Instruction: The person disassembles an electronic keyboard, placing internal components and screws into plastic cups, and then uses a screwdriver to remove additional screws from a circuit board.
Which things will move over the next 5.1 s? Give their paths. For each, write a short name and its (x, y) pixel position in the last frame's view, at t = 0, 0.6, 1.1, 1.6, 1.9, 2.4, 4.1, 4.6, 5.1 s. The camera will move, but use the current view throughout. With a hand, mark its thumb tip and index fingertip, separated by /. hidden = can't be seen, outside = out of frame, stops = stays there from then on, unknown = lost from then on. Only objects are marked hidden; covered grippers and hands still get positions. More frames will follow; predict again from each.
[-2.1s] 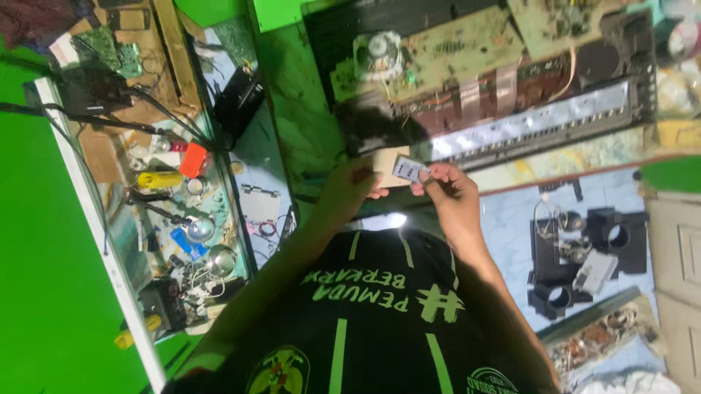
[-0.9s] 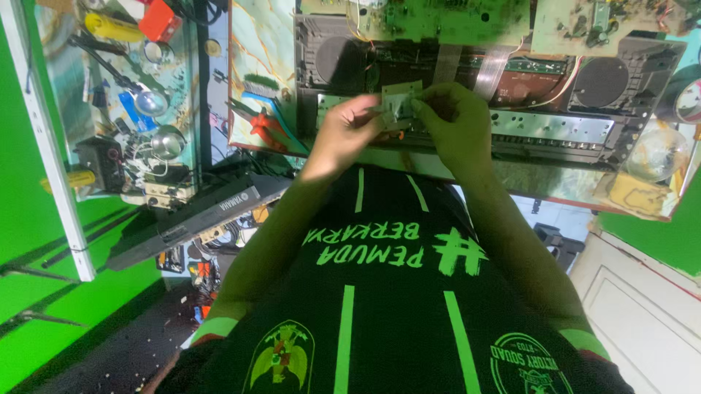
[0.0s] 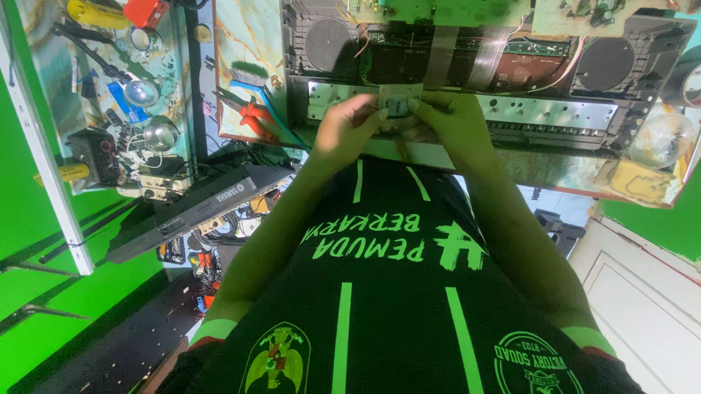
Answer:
small square metal-backed plate: (401, 104) (392, 96) (398, 94) (392, 106) (386, 105) (385, 77) (392, 77) (389, 79) hidden
left hand: (383, 118)/(390, 106) (370, 80)/(384, 94) (382, 107)/(374, 72) (377, 110)/(379, 100) (372, 111)/(373, 99) (373, 84)/(377, 74) (365, 89)/(376, 70) (370, 97)/(376, 69) (374, 105)/(377, 73)
right hand: (414, 103)/(406, 100) (413, 100)/(408, 95) (413, 99)/(409, 91) (402, 108)/(404, 102) (397, 108)/(399, 103) (396, 74)/(395, 61) unknown

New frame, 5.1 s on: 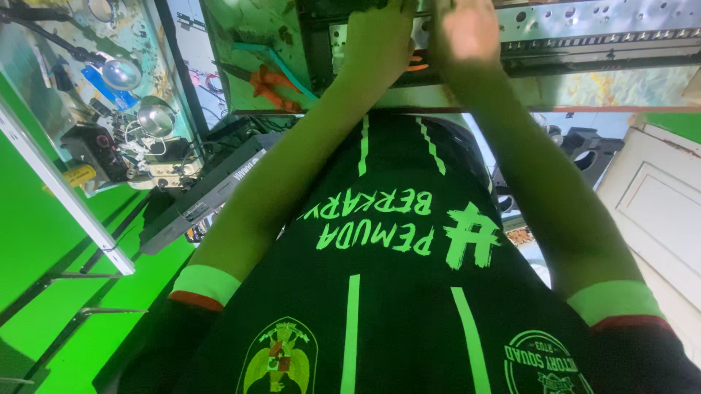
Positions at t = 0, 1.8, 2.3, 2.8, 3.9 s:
left hand: (406, 40)/outside (415, 38)/(408, 38) (418, 42)/(411, 39) (419, 45)/(411, 40) (420, 50)/(412, 39)
right hand: (445, 19)/(453, 1) (433, 41)/(428, 27) (439, 41)/(430, 31) unknown

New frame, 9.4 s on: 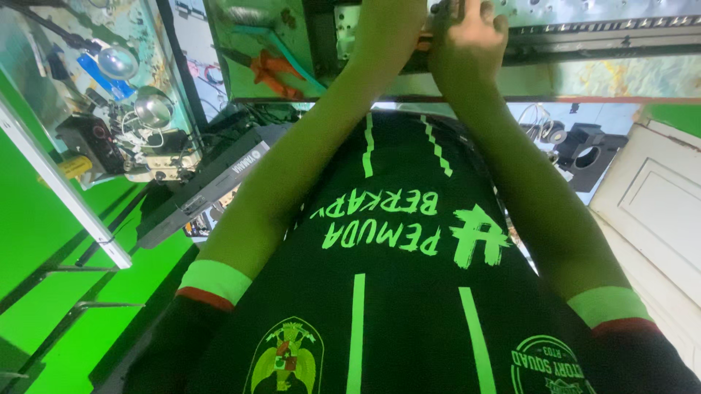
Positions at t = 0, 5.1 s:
left hand: (424, 46)/(417, 5) (427, 18)/outside
right hand: (447, 28)/(459, 10) outside

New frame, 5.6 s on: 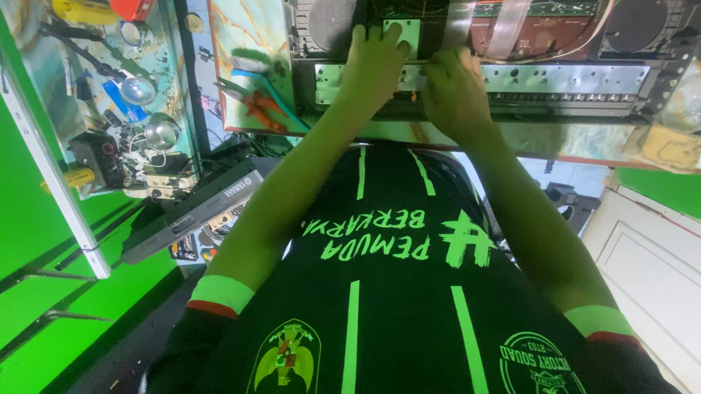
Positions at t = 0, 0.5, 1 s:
left hand: (394, 67)/(401, 45) (391, 61)/(403, 47) (378, 65)/(374, 36)
right hand: (430, 86)/(425, 73) (439, 85)/(438, 77) (428, 67)/(431, 36)

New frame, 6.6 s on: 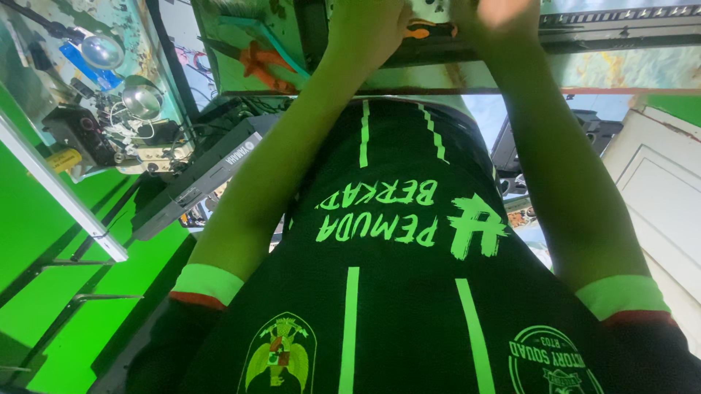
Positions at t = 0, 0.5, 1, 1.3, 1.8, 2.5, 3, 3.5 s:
left hand: (413, 2)/outside (350, 31)/(343, 19) (211, 59)/(212, 51) (150, 92)/(154, 92) (154, 112)/(142, 99) outside outside outside

